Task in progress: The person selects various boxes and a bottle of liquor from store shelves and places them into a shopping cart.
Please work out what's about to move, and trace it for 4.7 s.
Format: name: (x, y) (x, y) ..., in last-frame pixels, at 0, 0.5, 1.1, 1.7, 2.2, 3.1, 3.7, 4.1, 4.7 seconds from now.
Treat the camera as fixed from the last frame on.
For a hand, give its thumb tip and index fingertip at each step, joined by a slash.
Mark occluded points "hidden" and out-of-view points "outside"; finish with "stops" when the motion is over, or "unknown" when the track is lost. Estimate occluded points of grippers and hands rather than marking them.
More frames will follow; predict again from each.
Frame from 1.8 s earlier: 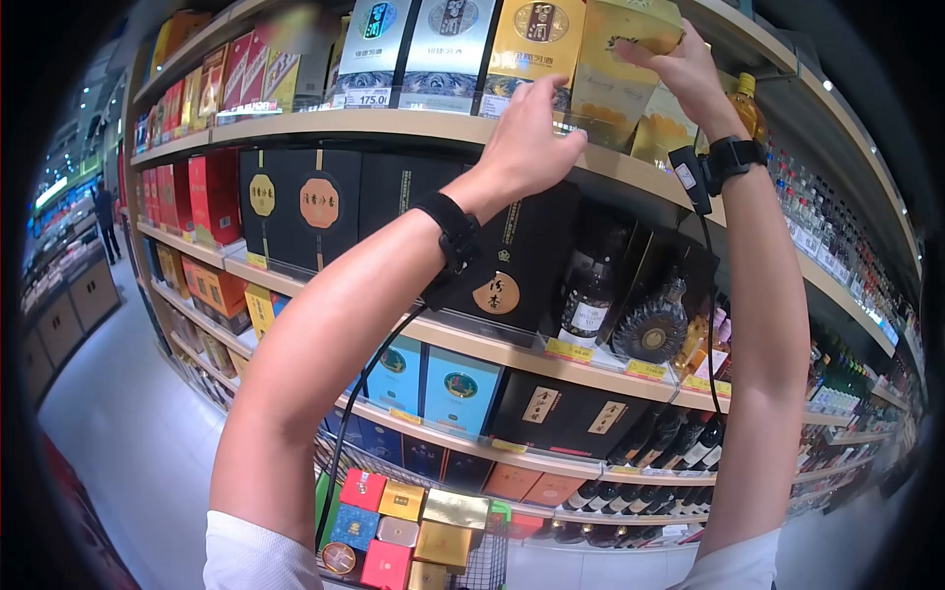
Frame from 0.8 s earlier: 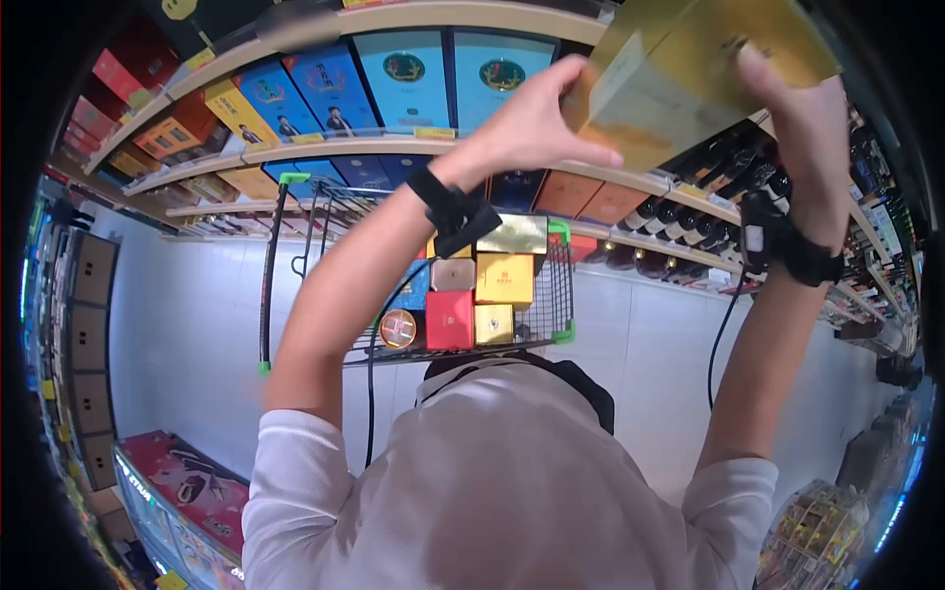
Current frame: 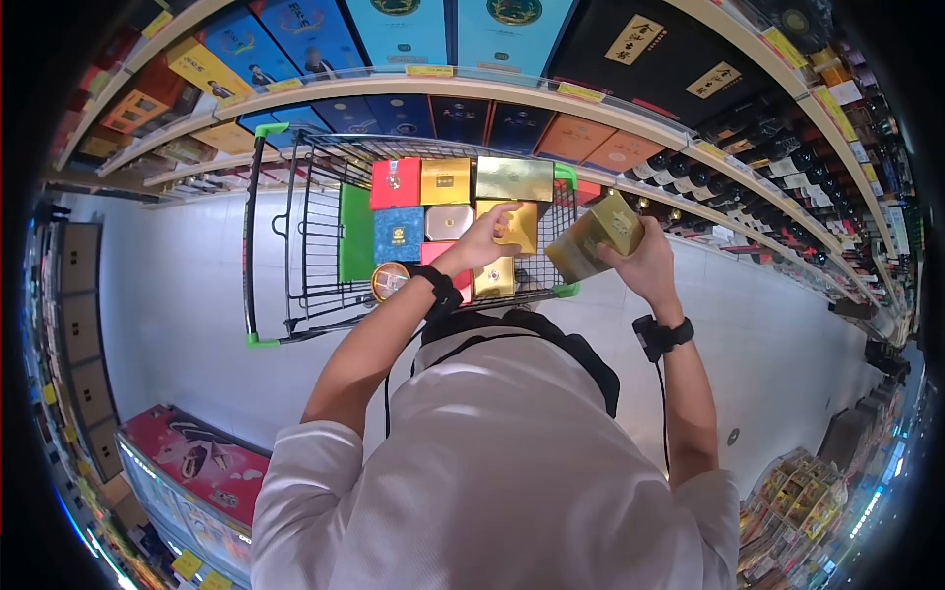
pale gold brandy box: (596, 237) (570, 227) (562, 221) stops
left hand: (520, 250)/(518, 208) (493, 245)/(490, 224) (473, 266)/(467, 247) (474, 252)/(470, 235) (493, 228)/(491, 217) (523, 204)/(526, 187) unknown
right hand: (605, 249)/(633, 223) (562, 232)/(595, 224) (544, 236)/(570, 228) (559, 228)/(569, 224) (574, 272)/(580, 266) (582, 273)/(579, 270) outside unknown

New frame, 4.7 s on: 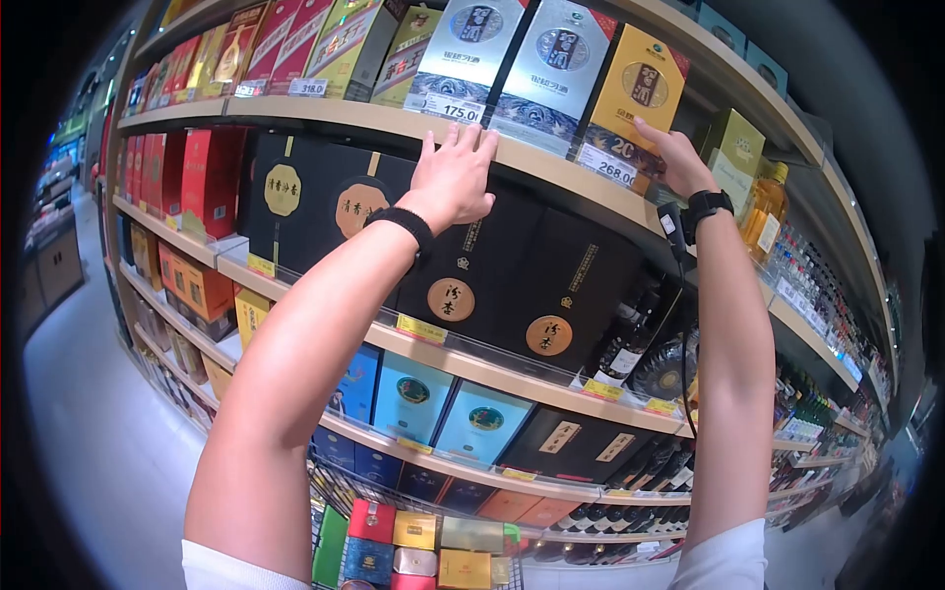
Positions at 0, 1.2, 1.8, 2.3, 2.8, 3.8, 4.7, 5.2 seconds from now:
gold liquor box with blue 20 band: (635, 103) (635, 109) (642, 98) (645, 94) (660, 96) (747, 107) (493, 467) (529, 543)
left hand: (485, 191)/(490, 131) (477, 190)/(489, 135) (476, 192)/(487, 133) (474, 194)/(487, 133) (472, 194)/(486, 134) (643, 248)/(599, 103) (449, 501)/(427, 427) (481, 589)/(467, 515)
right hand: (635, 118)/(637, 133) (658, 118)/(642, 124) (608, 86)/(677, 113) (619, 92)/(681, 118) (629, 99)/(700, 128) (744, 130)/(768, 135) (569, 436)/(534, 389) (563, 524)/(544, 466)

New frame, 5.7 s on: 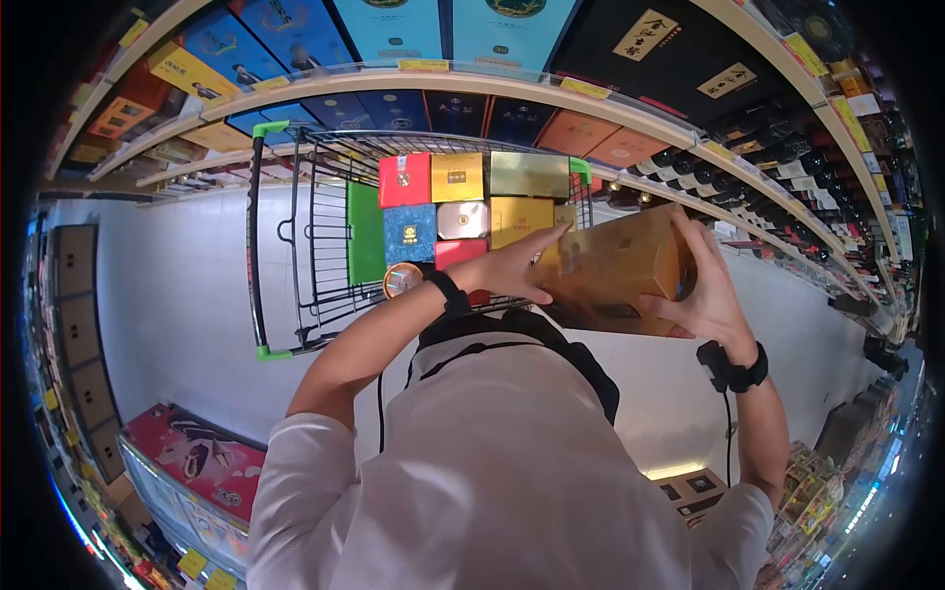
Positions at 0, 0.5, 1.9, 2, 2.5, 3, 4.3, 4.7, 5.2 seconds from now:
gold liquor box with blue 20 band: (617, 273) (601, 276) (597, 269) (591, 264) (577, 245) (583, 260) (376, 232) (369, 215) (367, 197)
left hand: (549, 300)/(568, 225) (485, 260)/(491, 235) (474, 319)/(473, 306) (475, 320)/(475, 307) (467, 317)/(468, 303) (463, 320)/(463, 306) (398, 264)/(353, 193) (363, 211)/(333, 183) (359, 182)/(363, 180)
right hand: (650, 302)/(673, 207) (621, 293)/(654, 227) (623, 303)/(619, 233) (620, 298)/(605, 229) (596, 274)/(572, 211) (586, 288)/(565, 233) (383, 220)/(362, 146) (392, 229)/(402, 212) (386, 212)/(396, 201)

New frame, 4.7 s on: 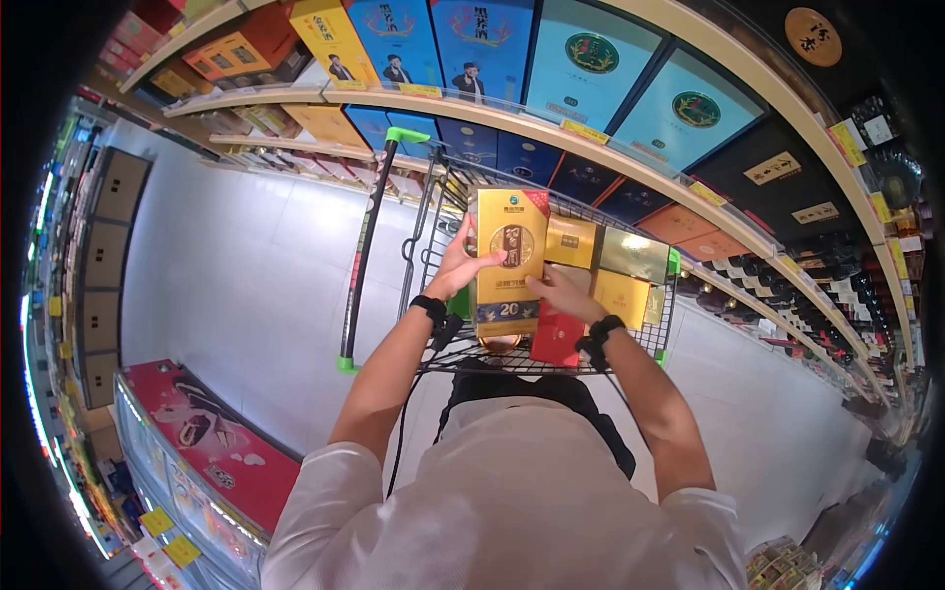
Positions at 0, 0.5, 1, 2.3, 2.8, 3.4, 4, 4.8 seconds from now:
gold liquor box with blue 20 band: (509, 263) (493, 243) (479, 241) stops
left hand: (504, 257)/(467, 216) (486, 222)/(486, 220) (474, 261)/(466, 233) (626, 329)/(623, 324) (669, 332)/(664, 321) (736, 313)/(730, 291) (760, 292)/(751, 256) (778, 255)/(774, 219)
right hand: (526, 282)/(530, 266) (509, 260)/(517, 251) (538, 289)/(534, 285) (744, 303)/(739, 298) (847, 279)/(845, 273) unknown

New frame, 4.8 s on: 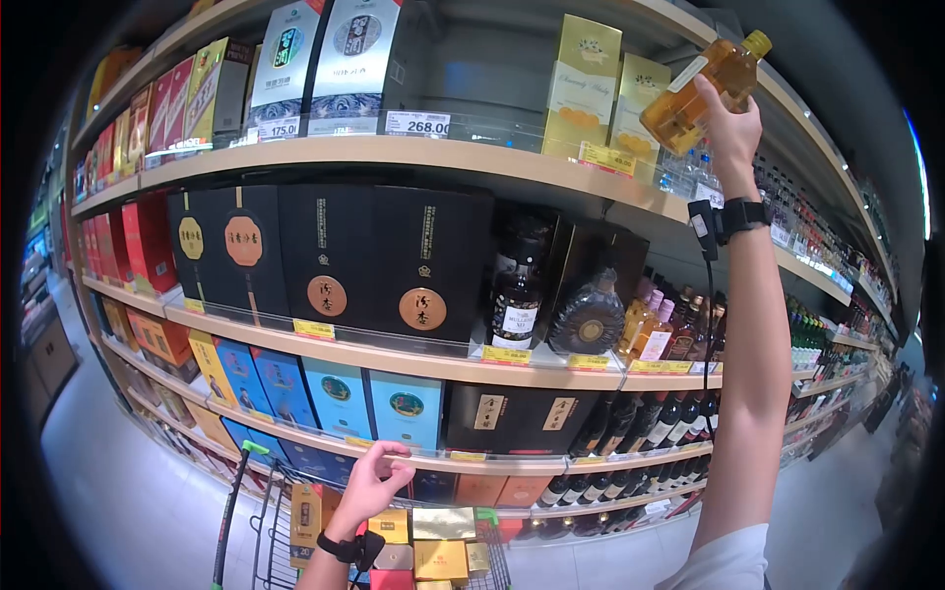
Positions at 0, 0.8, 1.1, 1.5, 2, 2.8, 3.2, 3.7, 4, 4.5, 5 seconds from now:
amber liquor bottle with yellow cap: (703, 96) (528, 405) (482, 454) (490, 516) (489, 563) (483, 586) (482, 579) (477, 587) (476, 589) outside outside
left hand: (413, 471)/(406, 452) (509, 446)/(526, 406) (474, 487)/(488, 452) (490, 556)/(474, 509) (449, 571)/(441, 532) (386, 586)/(379, 574) outside/(376, 581) outside/(381, 581) outside/(384, 579) (387, 588)/(382, 579) (390, 588)/(391, 580)
right hand: (698, 78)/(724, 86) (517, 438)/(580, 366) (503, 448)/(522, 410) (492, 510)/(503, 497) (494, 560)/(509, 553) (485, 581)/(495, 577) (483, 572)/(495, 571) (473, 581)/(490, 578) (470, 587)/(483, 582) (474, 585)/(482, 579) outside

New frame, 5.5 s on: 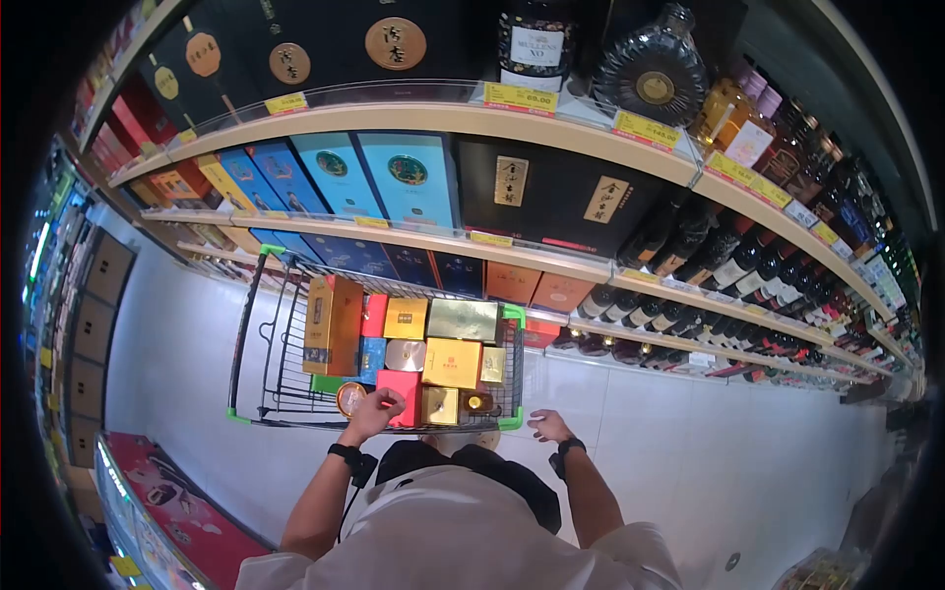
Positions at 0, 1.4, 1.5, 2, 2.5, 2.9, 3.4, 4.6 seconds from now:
wire shopping cart with green trim: (384, 351) (355, 348) (350, 349) (335, 345) (325, 346) stops
left hand: (402, 407)/(401, 404) (317, 427)/(318, 424) (310, 426)/(309, 425) (295, 422)/(293, 419) (307, 366)/(306, 356) (333, 305)/(331, 284) (355, 199)/(336, 150) (366, 227)/(357, 156)
right hand: (528, 423)/(530, 416) (485, 427)/(506, 404) (480, 426)/(503, 407) (464, 370)/(467, 368) (410, 193)/(412, 150) (422, 176)/(423, 136) (411, 219)/(406, 175) (405, 226)/(441, 155)

